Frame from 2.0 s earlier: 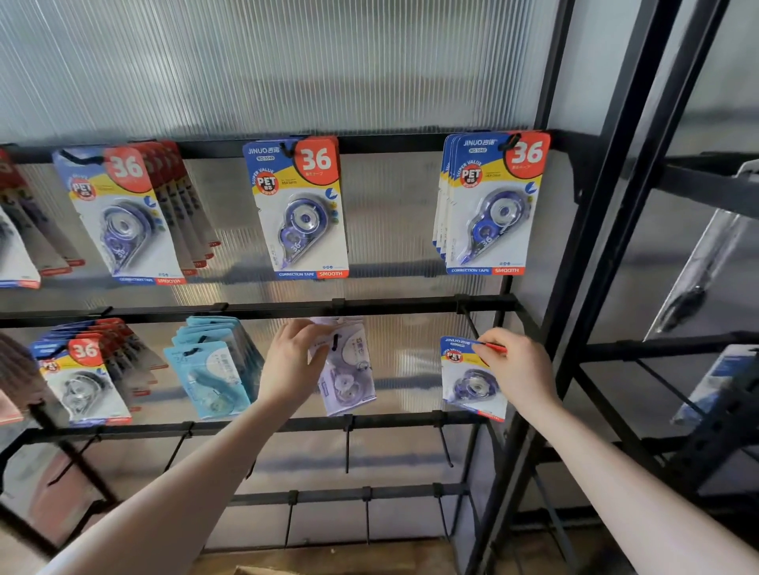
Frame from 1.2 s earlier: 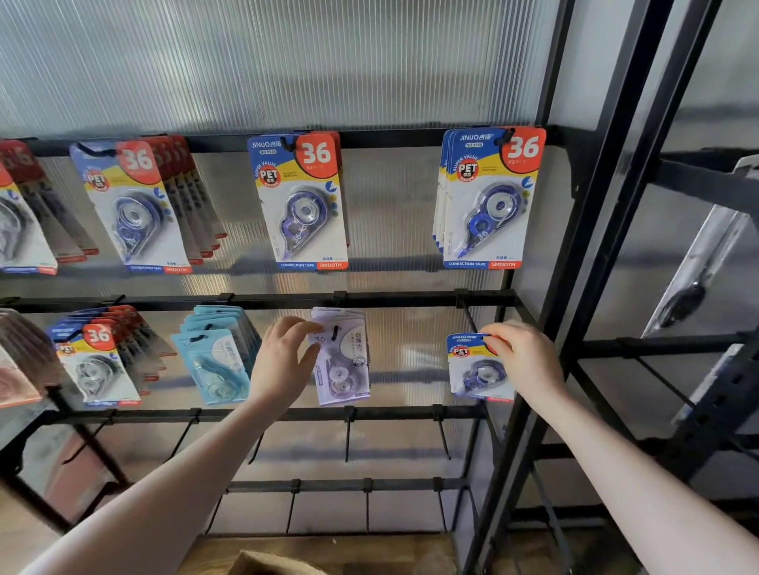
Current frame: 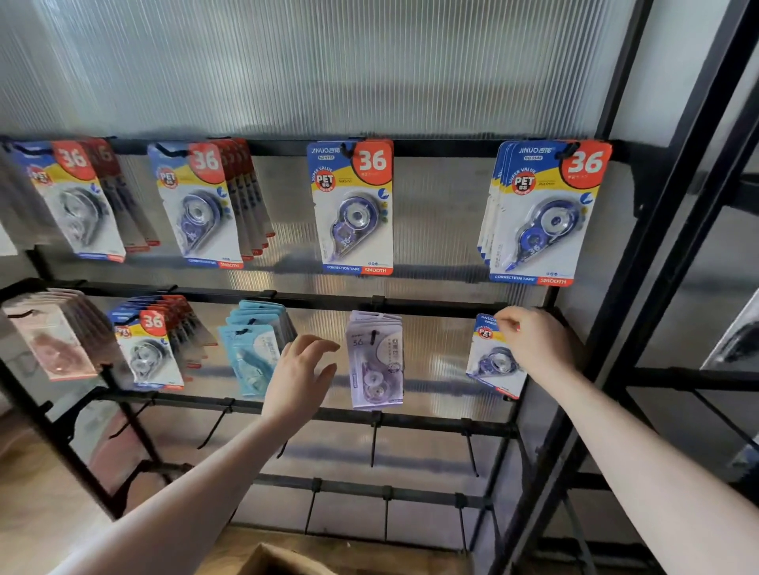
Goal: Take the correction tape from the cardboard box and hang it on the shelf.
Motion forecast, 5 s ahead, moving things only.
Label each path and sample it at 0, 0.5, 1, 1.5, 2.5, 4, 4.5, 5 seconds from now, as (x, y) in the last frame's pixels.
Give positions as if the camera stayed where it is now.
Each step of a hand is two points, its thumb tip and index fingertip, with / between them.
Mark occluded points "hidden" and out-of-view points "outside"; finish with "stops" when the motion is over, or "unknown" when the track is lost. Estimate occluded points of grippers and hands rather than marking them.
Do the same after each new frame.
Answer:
left hand: (331, 362)/(335, 344) (256, 398)/(254, 372) (132, 478)/(138, 452) outside/(229, 571) outside outside outside outside
right hand: (504, 319)/(495, 317) (396, 361)/(390, 356) (261, 471)/(263, 458) outside/(300, 564) outside outside outside outside

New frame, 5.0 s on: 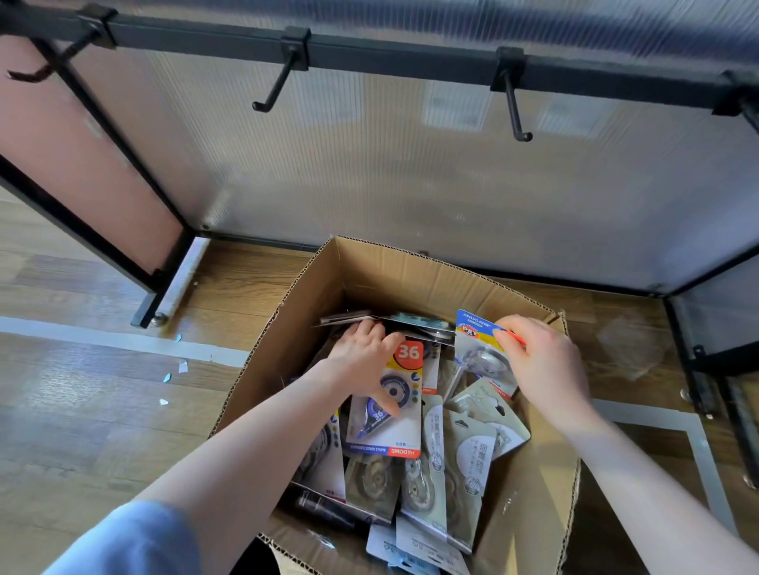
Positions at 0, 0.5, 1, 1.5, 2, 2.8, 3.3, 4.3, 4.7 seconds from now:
blue correction tape pack: (388, 401) (394, 420) (371, 307) hidden hidden hidden hidden hidden hidden
grey correction tape pack with blue top: (486, 353) (479, 351) (534, 247) hidden hidden hidden hidden hidden hidden
left hand: (400, 411)/(401, 329) (401, 367)/(395, 364) (384, 239)/(370, 235) unknown
right hand: (504, 327)/(495, 332) (501, 317)/(497, 320) (570, 161)/(583, 168) unknown

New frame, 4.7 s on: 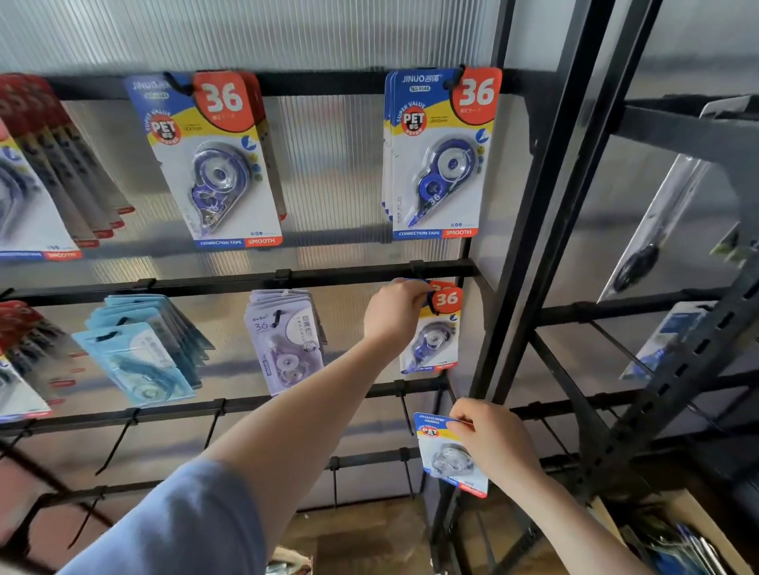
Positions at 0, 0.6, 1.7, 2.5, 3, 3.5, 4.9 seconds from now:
grey correction tape pack with blue top: (452, 455) (428, 461) (42, 534) (48, 497) (58, 504) (77, 458) hidden
left hand: (424, 289)/(430, 280) (388, 311)/(391, 299) outside outside outside outside outside
right hand: (447, 411)/(456, 421) (417, 421)/(423, 428) outside outside outside (7, 446)/(17, 431) outside

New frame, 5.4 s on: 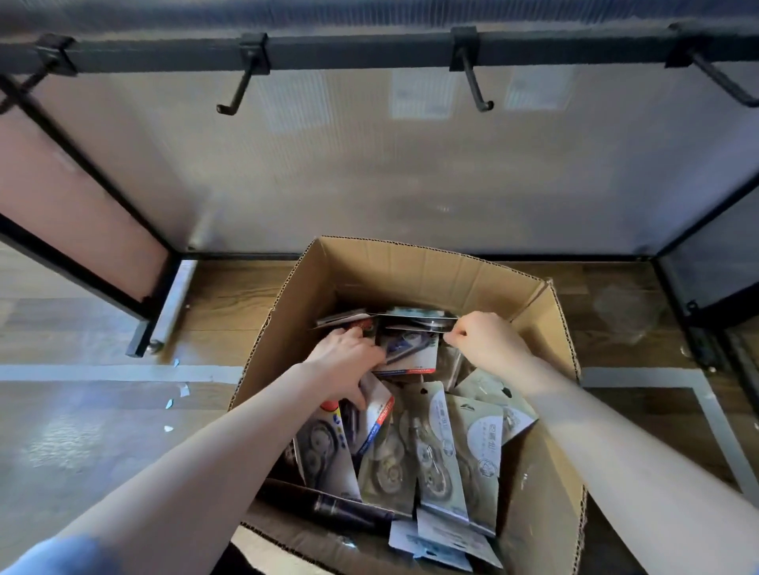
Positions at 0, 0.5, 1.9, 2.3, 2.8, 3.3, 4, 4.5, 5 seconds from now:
blue correction tape pack: (369, 413) (370, 417) (383, 379) (371, 365) (362, 362) (309, 321) hidden hidden hidden
blue correction tape pack: (408, 352) (407, 347) (469, 368) (472, 379) (472, 387) (447, 317) hidden hidden hidden
left hand: (371, 405)/(378, 364) (381, 399)/(366, 380) (351, 349)/(353, 341) (364, 324)/(356, 321) (343, 329)/(338, 318) (323, 267)/(321, 259) unknown
right hand: (447, 331)/(460, 351) (420, 351)/(433, 346) (500, 320)/(491, 332) (464, 345)/(466, 338) (439, 328)/(435, 320) (420, 278)/(434, 287) unknown

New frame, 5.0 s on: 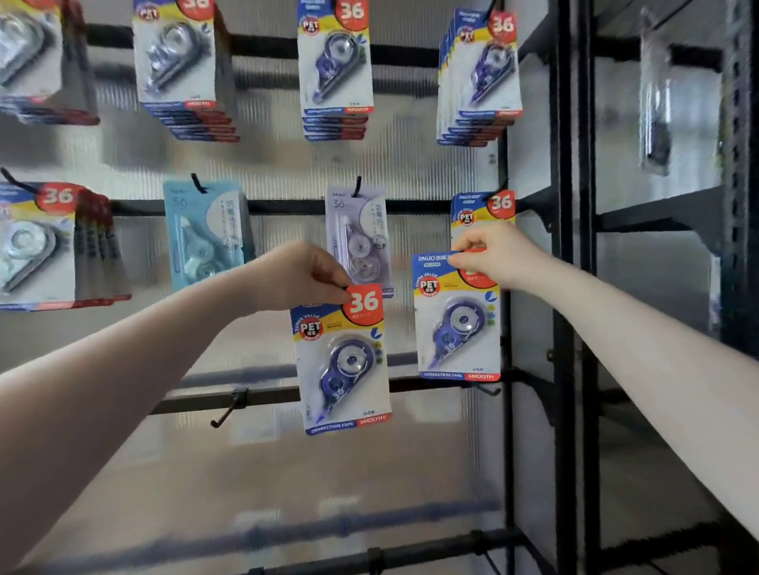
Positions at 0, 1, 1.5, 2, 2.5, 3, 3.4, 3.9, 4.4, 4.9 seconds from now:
blue correction tape pack: (343, 360) (357, 315) (367, 327) (395, 323) (457, 222) (501, 222) (497, 238) (512, 233) (499, 239) (494, 236)
blue correction tape pack: (458, 318) (508, 228) (507, 226) (481, 242) (492, 208) (505, 170) stops
left hand: (353, 298)/(358, 296) (367, 249)/(373, 240) (376, 262)/(382, 256) (402, 274)/(408, 272) (454, 167)/(466, 165) (502, 167)/(504, 168) (496, 182)/(499, 183) (510, 172)/(512, 177) (490, 185)/(496, 189) (469, 183)/(464, 182)
right hand: (445, 257)/(445, 258) (505, 168)/(501, 166) (501, 166)/(491, 163) (503, 199)/(489, 180) (512, 199)/(492, 194) (575, 196)/(558, 200) (596, 215)/(578, 222) (591, 226)/(577, 239) (598, 234)/(583, 247) (575, 225)/(561, 241)

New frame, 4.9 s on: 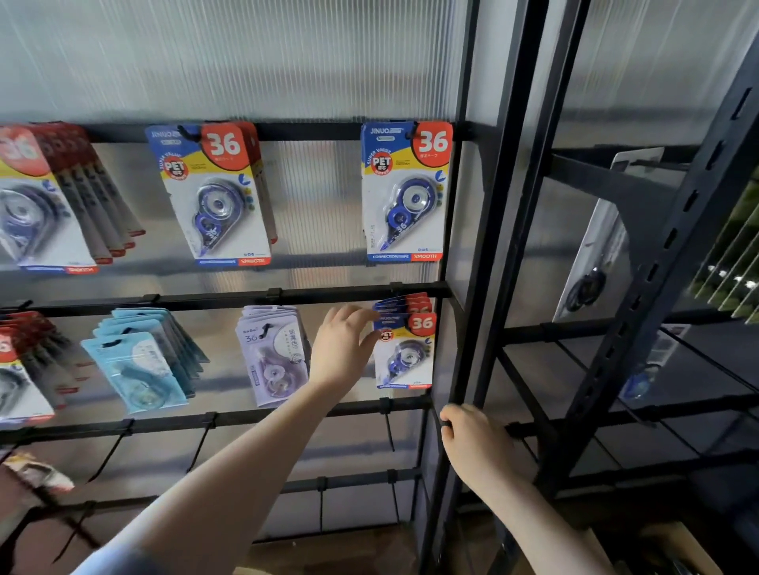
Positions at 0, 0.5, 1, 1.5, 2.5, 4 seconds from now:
grey correction tape pack with blue top: hidden hidden hidden hidden outside (31, 539)
left hand: (374, 329)/(375, 313) (160, 472)/(160, 448) outside outside outside (18, 514)/(21, 511)
right hand: (446, 410)/(440, 406) (298, 446)/(299, 439) (151, 545)/(167, 526) outside outside (128, 529)/(122, 535)

